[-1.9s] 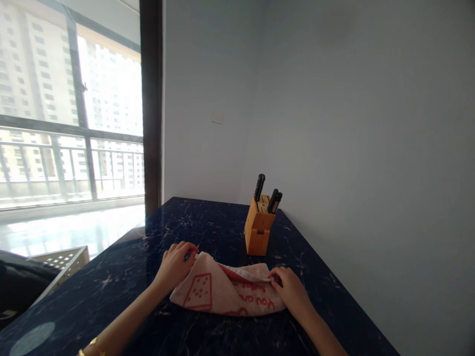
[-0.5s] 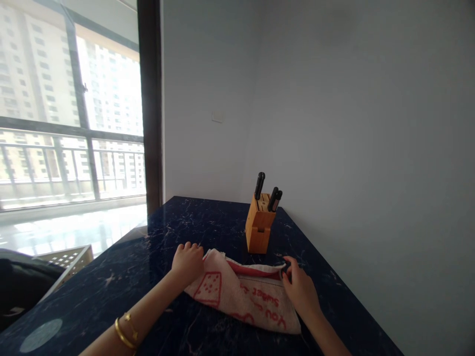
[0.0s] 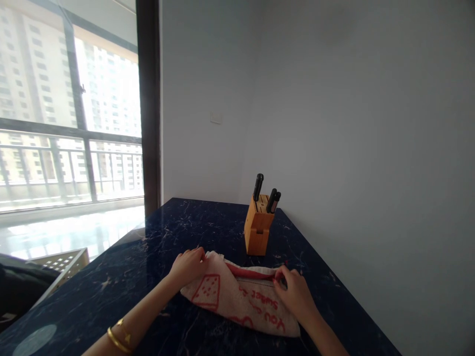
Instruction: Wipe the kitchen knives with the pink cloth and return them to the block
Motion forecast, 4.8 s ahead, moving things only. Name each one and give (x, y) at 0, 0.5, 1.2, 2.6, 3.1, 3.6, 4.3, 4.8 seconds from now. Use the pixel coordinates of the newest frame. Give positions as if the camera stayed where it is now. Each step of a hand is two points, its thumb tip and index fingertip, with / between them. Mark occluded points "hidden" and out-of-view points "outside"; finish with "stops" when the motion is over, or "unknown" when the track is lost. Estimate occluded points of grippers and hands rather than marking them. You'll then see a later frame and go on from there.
pink cloth with red print: (240, 295) (240, 297) (239, 293) (230, 289) (227, 289) (227, 288) (226, 277) (227, 279)
left hand: (206, 258)/(204, 262) (203, 275)/(200, 274) (200, 274)/(198, 274) (186, 268)/(191, 255) (189, 264)/(183, 268) (192, 261)/(186, 263) (194, 248)/(190, 251) (184, 264)/(180, 269)
right hand: (279, 279)/(276, 278) (280, 280)/(275, 282) (274, 279)/(272, 281) (279, 279)/(276, 270) (277, 281)/(284, 295) (277, 284)/(277, 285) (274, 265)/(273, 267) (274, 281)/(278, 290)

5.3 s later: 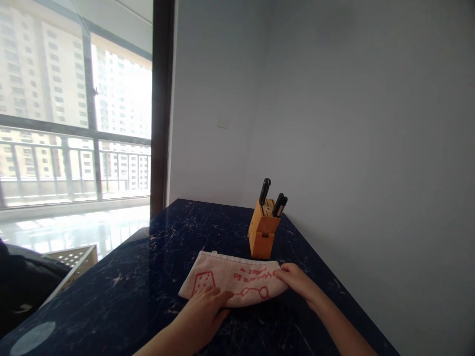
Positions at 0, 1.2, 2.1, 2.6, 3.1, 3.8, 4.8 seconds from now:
pink cloth with red print: (234, 278) hidden (211, 278) (257, 286) (269, 285) stops
left hand: (226, 309)/(235, 299) (177, 273)/(175, 286) (177, 276)/(174, 289) (182, 278)/(178, 291) (190, 274)/(180, 294) (211, 323)/(223, 290) (216, 348)/(231, 302)

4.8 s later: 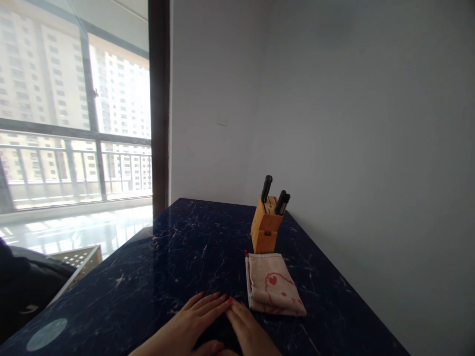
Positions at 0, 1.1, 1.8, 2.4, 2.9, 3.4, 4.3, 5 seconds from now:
pink cloth with red print: (273, 284) (273, 284) (273, 284) (273, 284) (273, 284) (273, 284) (272, 284) (189, 298)
wooden knife block: (266, 227) (266, 227) (260, 225) (195, 226) (190, 225) (179, 225) stops
cleaver with black handle: (266, 190) (266, 190) (266, 190) (194, 186) (185, 184) (173, 181) stops
left hand: (218, 350)/(234, 302) (217, 330)/(229, 296) (212, 318)/(226, 293) (179, 280)/(183, 250) (174, 278)/(176, 243) (166, 270)/(166, 239) (164, 264)/(160, 239) (155, 256)/(158, 257)
right hand: outside/(224, 307) (243, 295)/(239, 284) (253, 230)/(276, 219) (190, 238)/(215, 216) (187, 239)/(199, 223) (182, 257)/(193, 232) (282, 282)/(285, 289) (212, 290)/(213, 288)

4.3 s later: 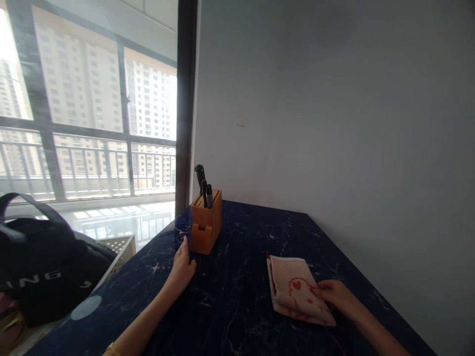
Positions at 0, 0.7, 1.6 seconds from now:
pink cloth with red print: (298, 290) (216, 293) (189, 275)
left hand: (192, 259)/(188, 235) (185, 250)/(187, 251) (180, 250)/(183, 244)
right hand: (311, 289)/(312, 297) (238, 288)/(238, 286) (208, 246)/(204, 245)

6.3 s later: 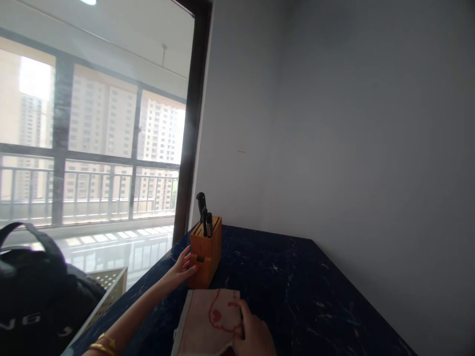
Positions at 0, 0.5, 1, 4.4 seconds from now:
pink cloth with red print: (209, 322) hidden hidden (297, 327)
wooden knife block: (206, 253) (212, 253) (260, 258) (287, 257)
cleaver with black handle: (202, 207) (209, 207) (256, 213) (280, 181)
left hand: (198, 263)/(194, 247) (213, 267)/(209, 256) (260, 275)/(254, 254) outside

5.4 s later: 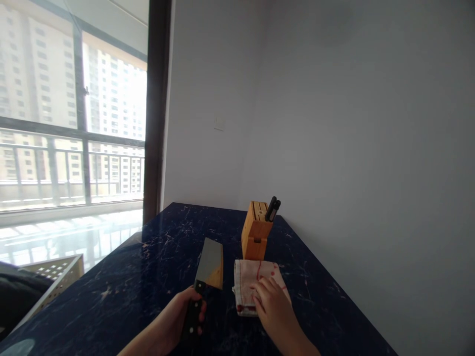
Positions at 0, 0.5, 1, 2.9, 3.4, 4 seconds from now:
pink cloth with red print: (258, 286) (262, 286) (259, 287) (259, 293) (259, 294) (250, 296)
cleaver with black handle: (206, 277) (194, 276) (193, 281) (194, 280) (205, 283) (194, 285)
left hand: (202, 291)/(204, 300) (175, 272)/(175, 291) (169, 278)/(174, 291) (172, 298)/(170, 295) (201, 277)/(198, 266) (257, 269)/(258, 258)
right hand: (258, 296)/(247, 291) (255, 292)/(250, 295) (268, 277)/(267, 279) (282, 283)/(287, 293) (286, 280)/(291, 297) (273, 285)/(273, 287)

